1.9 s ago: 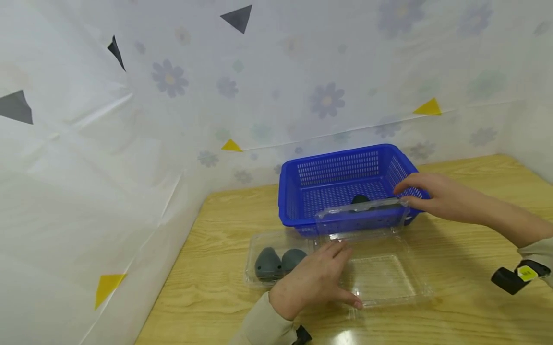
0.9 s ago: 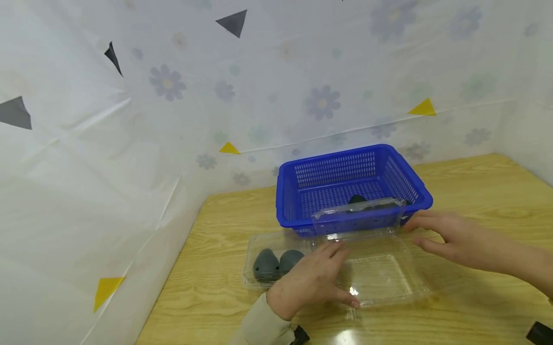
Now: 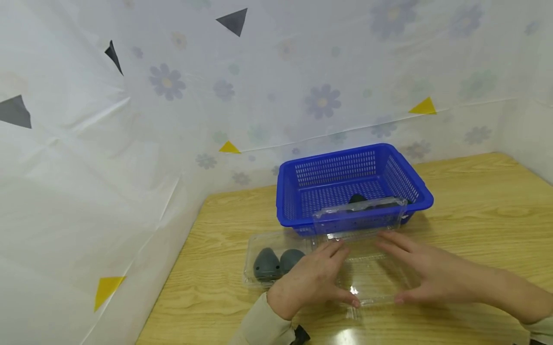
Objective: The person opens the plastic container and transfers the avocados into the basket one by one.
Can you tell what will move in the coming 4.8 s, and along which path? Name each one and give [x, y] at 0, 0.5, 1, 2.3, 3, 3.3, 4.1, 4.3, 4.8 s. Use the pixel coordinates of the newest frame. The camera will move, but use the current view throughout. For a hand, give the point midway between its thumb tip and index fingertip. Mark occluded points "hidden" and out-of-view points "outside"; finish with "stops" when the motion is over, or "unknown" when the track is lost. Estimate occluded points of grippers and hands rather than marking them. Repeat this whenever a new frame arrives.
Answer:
empty clear plastic clamshell container: [367, 257] [367, 257] [367, 257] [387, 253] [405, 251] [410, 250] [417, 249] stops
left hand: [358, 274] [358, 274] [358, 275] [381, 274] [401, 271] [404, 270] [410, 274] stops
right hand: [385, 269] [382, 270] [381, 271] [405, 269] [422, 266] [427, 264] [433, 263] stops

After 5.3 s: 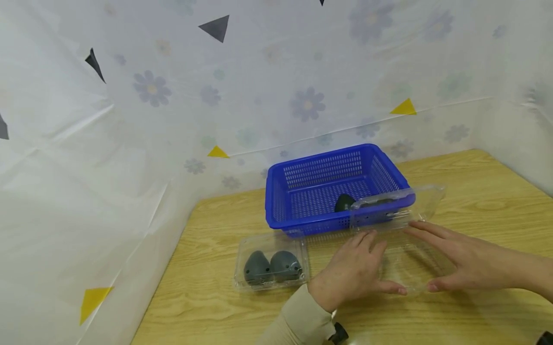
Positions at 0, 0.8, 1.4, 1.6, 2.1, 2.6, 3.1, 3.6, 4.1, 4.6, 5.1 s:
empty clear plastic clamshell container: [402, 244] [402, 244] [411, 241] [420, 240] [441, 236] [457, 232] [465, 227] stops
left hand: [398, 267] [397, 269] [403, 271] [409, 270] [428, 270] [447, 269] [461, 263] [469, 261] [473, 256] [445, 234] [405, 236]
right hand: [416, 256] [417, 258] [428, 256] [435, 254] [453, 244] [467, 238] [476, 233] [484, 230] [485, 228] [479, 215] [452, 207]

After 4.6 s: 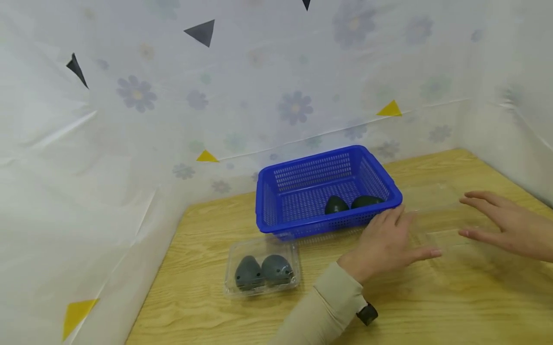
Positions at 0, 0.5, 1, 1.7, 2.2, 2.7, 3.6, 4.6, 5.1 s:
clear plastic clamshell avocado container: [264, 265] [264, 265] [264, 265] [264, 265] [264, 265] [263, 263] [268, 264] [289, 262] [301, 261]
dark green avocado: [277, 269] [277, 269] [277, 269] [277, 269] [277, 269] [277, 269] [280, 268] [302, 266] [314, 265]
dark green avocado: [249, 273] [249, 273] [249, 273] [249, 273] [249, 273] [250, 271] [255, 271] [277, 270] [290, 269]
left hand: [431, 233] [393, 236] [340, 244] [284, 255] [262, 260] [259, 265] [265, 266] [289, 263] [301, 263]
right hand: [463, 213] [438, 206] [395, 222] [344, 243] [312, 256] [289, 262] [287, 266] [311, 265] [323, 264]

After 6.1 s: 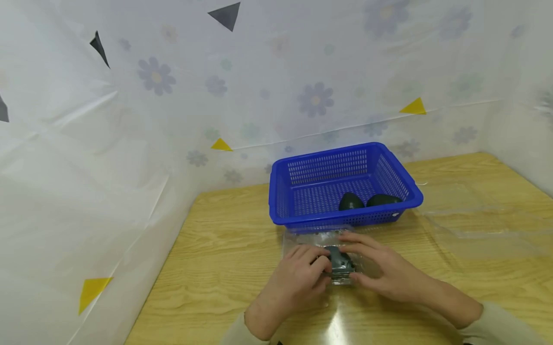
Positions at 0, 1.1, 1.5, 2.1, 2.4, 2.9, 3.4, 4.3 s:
left hand: [331, 272] [328, 270] [329, 268] [329, 270] [329, 271] [338, 267] [345, 268] [357, 269]
right hand: [347, 262] [364, 264] [363, 266] [363, 263] [363, 261] [364, 261] [367, 273] [374, 279]

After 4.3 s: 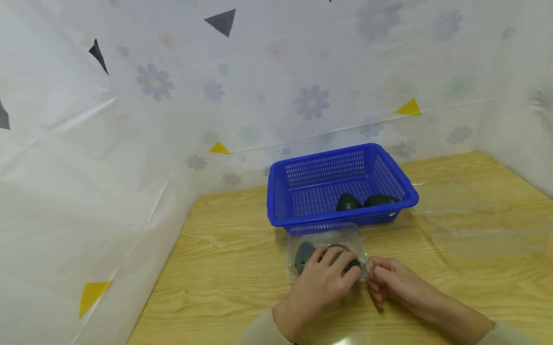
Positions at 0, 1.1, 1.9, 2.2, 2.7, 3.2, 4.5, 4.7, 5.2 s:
dark green avocado: [345, 258] [351, 268] [347, 272] [347, 272] [347, 272] [347, 272] [341, 274] stops
dark green avocado: [304, 256] hidden [311, 278] stops
left hand: [355, 269] [351, 248] [336, 249] [329, 252] [325, 265] [320, 271] stops
right hand: [372, 278] [377, 282] [379, 284] [380, 285] [383, 288] [369, 263] [334, 273] stops

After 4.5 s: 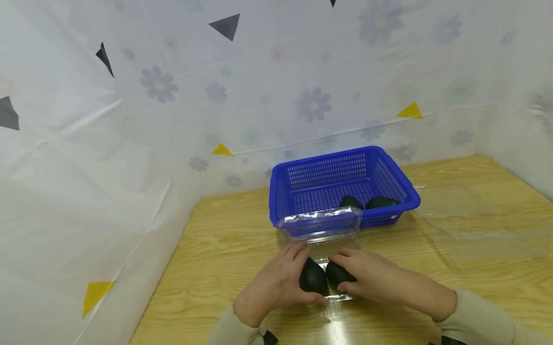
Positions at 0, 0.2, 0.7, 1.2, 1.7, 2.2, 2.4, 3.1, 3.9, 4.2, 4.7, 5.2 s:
dark green avocado: [343, 275] [343, 275] [344, 272] [348, 271] [355, 269] [367, 266] [375, 261] [408, 237] [449, 213] [462, 211] [465, 217] [462, 216]
right hand: [336, 275] [337, 274] [337, 271] [339, 269] [346, 268] [359, 263] [366, 259] [398, 233] [438, 207] [453, 205] stops

